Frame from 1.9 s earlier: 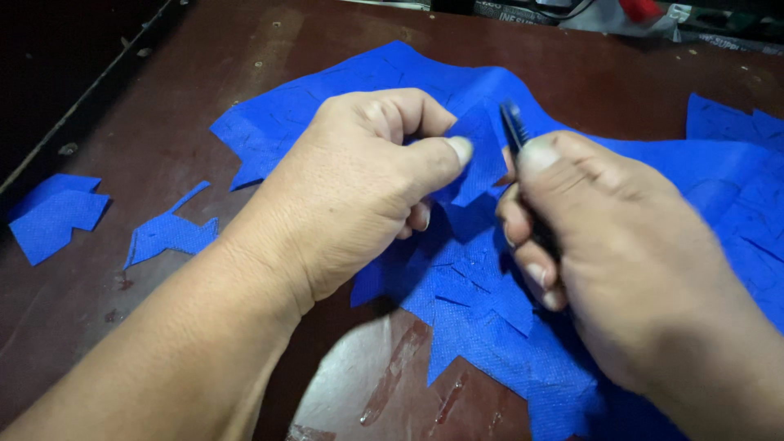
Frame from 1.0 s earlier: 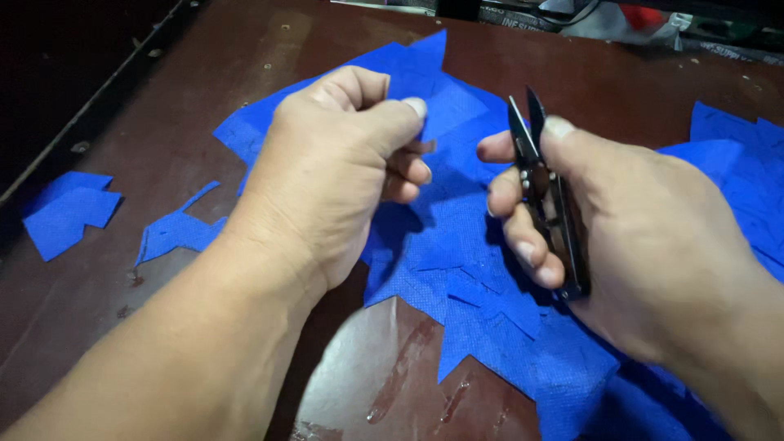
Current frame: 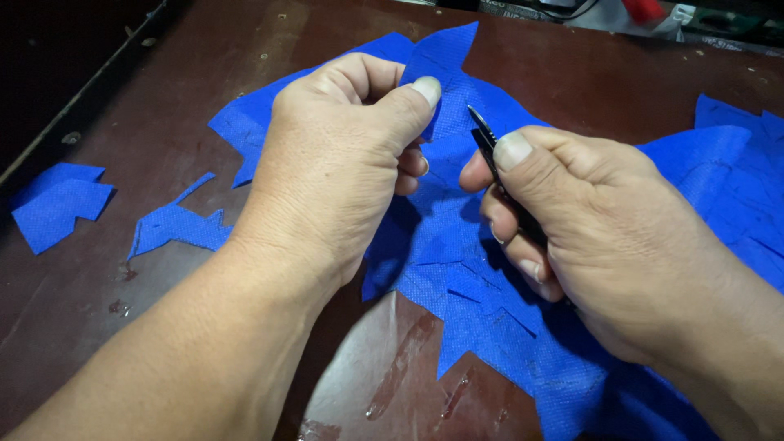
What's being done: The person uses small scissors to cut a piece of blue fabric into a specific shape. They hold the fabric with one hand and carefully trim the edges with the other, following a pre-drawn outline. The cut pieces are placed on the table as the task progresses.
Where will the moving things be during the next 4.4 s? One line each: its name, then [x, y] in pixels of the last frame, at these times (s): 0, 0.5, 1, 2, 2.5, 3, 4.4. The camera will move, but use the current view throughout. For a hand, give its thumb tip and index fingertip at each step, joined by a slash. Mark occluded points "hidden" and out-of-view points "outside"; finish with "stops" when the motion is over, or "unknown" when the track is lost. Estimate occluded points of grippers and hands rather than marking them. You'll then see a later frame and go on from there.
small blue fabric piece: [443, 83] [452, 90] [451, 91] [447, 95] [454, 95] stops
left hand: [430, 80]/[417, 108] [448, 89]/[421, 118] [451, 105]/[426, 118] [430, 86]/[412, 91] [434, 94]/[416, 95] [444, 115]/[419, 110] [439, 112]/[423, 101]
right hand: [501, 140]/[465, 183] [502, 137]/[466, 180] [504, 136]/[468, 182] [498, 134]/[452, 187] [496, 135]/[452, 188] [497, 138]/[462, 186] [486, 145]/[464, 194]

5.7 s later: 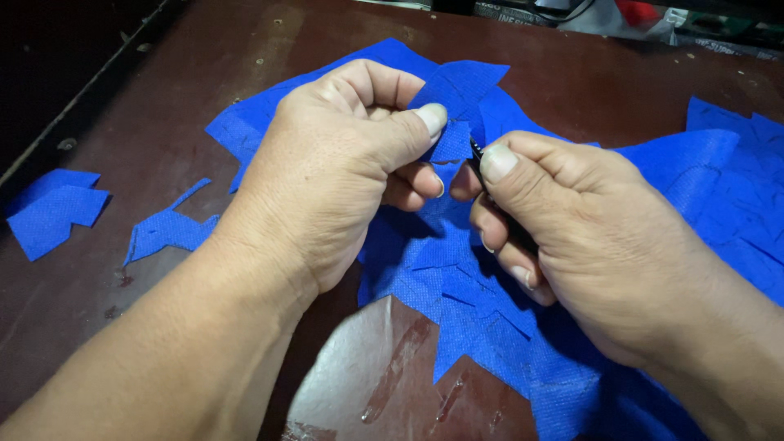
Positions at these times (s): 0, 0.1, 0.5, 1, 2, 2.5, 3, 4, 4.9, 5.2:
small blue fabric piece: [456, 108] [456, 107] [443, 94] [452, 92] [463, 109] [462, 111] [463, 116] [447, 116] [451, 145] [452, 149]
left hand: [442, 110]/[428, 107] [443, 109]/[428, 109] [427, 88]/[408, 90] [440, 85]/[414, 97] [456, 114]/[420, 124] [470, 132]/[432, 127] [472, 121]/[436, 140] [422, 96]/[445, 93] [441, 114]/[441, 119] [446, 117]/[447, 120]
right hand: [481, 146]/[462, 200] [481, 148]/[460, 197] [488, 144]/[450, 193] [496, 143]/[453, 191] [497, 141]/[458, 189] [501, 138]/[471, 186] [499, 137]/[489, 223] [505, 137]/[455, 191] [489, 142]/[471, 198] [492, 138]/[471, 197]

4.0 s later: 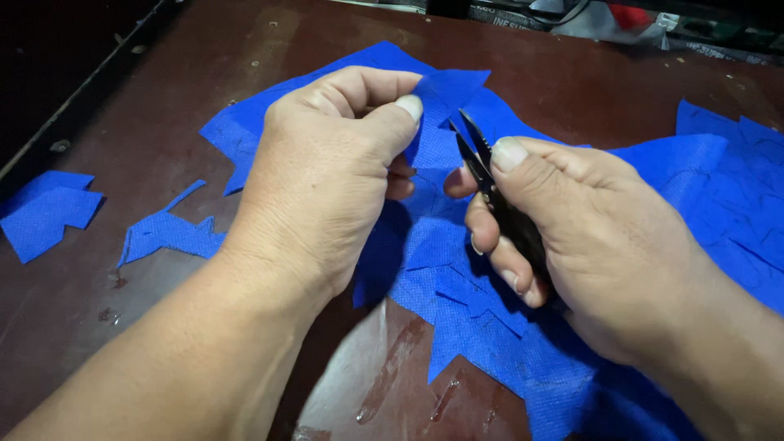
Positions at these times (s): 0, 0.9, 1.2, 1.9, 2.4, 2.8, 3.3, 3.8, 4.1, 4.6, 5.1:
small blue fabric piece: [441, 120] [445, 148] [446, 152] [446, 151] [441, 140] [445, 149] [445, 150] [454, 157] [457, 166] [441, 138] [458, 159]
left hand: [416, 100]/[439, 97] [435, 118]/[435, 123] [440, 120]/[441, 124] [441, 118]/[442, 121] [430, 111]/[426, 120] [442, 119]/[439, 119] [440, 119]/[437, 120] [448, 128]/[437, 131] [454, 138]/[430, 134] [427, 143]/[431, 103] [452, 130]/[434, 132]
right hand: [498, 141]/[450, 193] [482, 145]/[465, 200] [485, 142]/[465, 199] [484, 145]/[468, 197] [484, 148]/[450, 213] [483, 146]/[466, 196] [479, 147]/[465, 195] [478, 145]/[487, 218] [485, 140]/[485, 227] [502, 133]/[456, 179] [495, 135]/[484, 223]

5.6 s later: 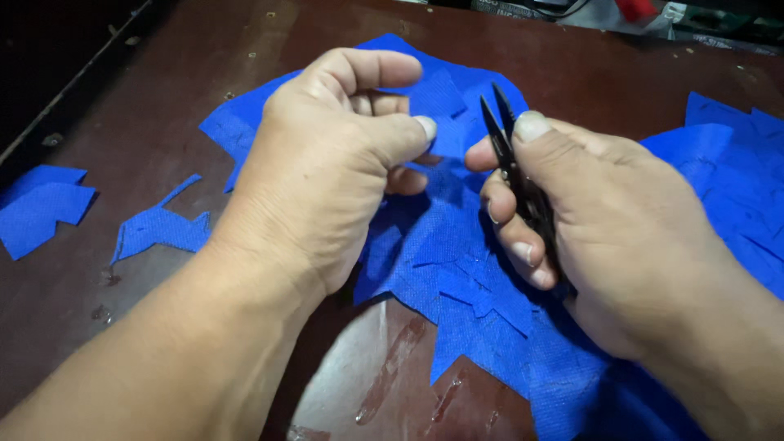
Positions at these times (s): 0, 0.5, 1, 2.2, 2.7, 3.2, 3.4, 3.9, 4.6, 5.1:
black thread snips: [527, 190] [525, 193] [518, 201] [528, 199] [532, 187] [521, 202] [520, 202] [522, 198] [529, 195] [545, 186]
small blue fabric piece: [439, 114] [439, 108] [435, 103] [500, 132] [463, 124] [460, 102] [484, 107] [499, 111] [499, 110] [460, 73]
left hand: [428, 135]/[418, 76] [426, 110]/[410, 82] [429, 115]/[421, 50] [487, 112]/[451, 152] [445, 105]/[429, 117] [436, 88]/[423, 93] [458, 83]/[437, 105] [478, 93]/[453, 134] [473, 94]/[448, 134] [425, 79]/[416, 101]
right hand: [525, 117]/[471, 157] [527, 118]/[463, 160] [517, 125]/[457, 171] [508, 113]/[486, 185] [536, 105]/[497, 192] [513, 123]/[474, 218] [519, 128]/[486, 195] [522, 127]/[486, 205] [527, 124]/[496, 186] [562, 97]/[485, 133]

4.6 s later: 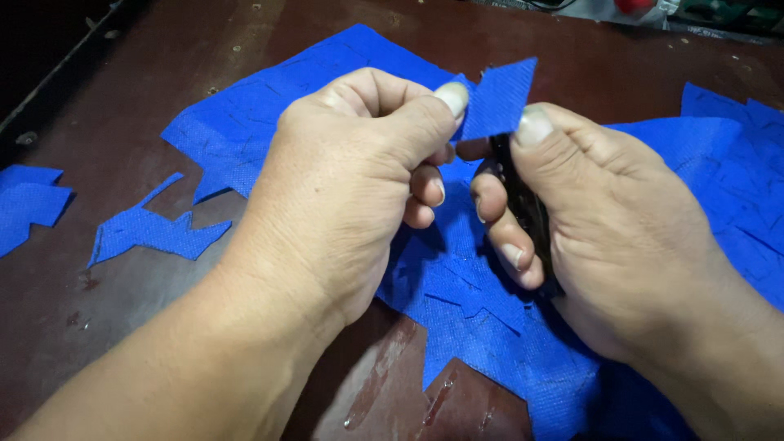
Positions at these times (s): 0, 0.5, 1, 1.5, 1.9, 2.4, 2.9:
black thread snips: [521, 190] [537, 181] [532, 190] [492, 206] [513, 215] [520, 203] [535, 196]
small blue fabric piece: [488, 102] [447, 63] [189, 132] [31, 110] [266, 79] [414, 88] [464, 84]
left hand: [461, 84]/[435, 127] [410, 69]/[402, 93] [140, 137]/[169, 69] outside [243, 88]/[210, 64] [391, 98]/[366, 57] [458, 92]/[421, 99]
right hand: [518, 116]/[487, 181] [554, 87]/[475, 126] [531, 108]/[473, 133] [476, 146]/[436, 164] [493, 150]/[447, 162] [507, 136]/[455, 151] [541, 112]/[462, 149]

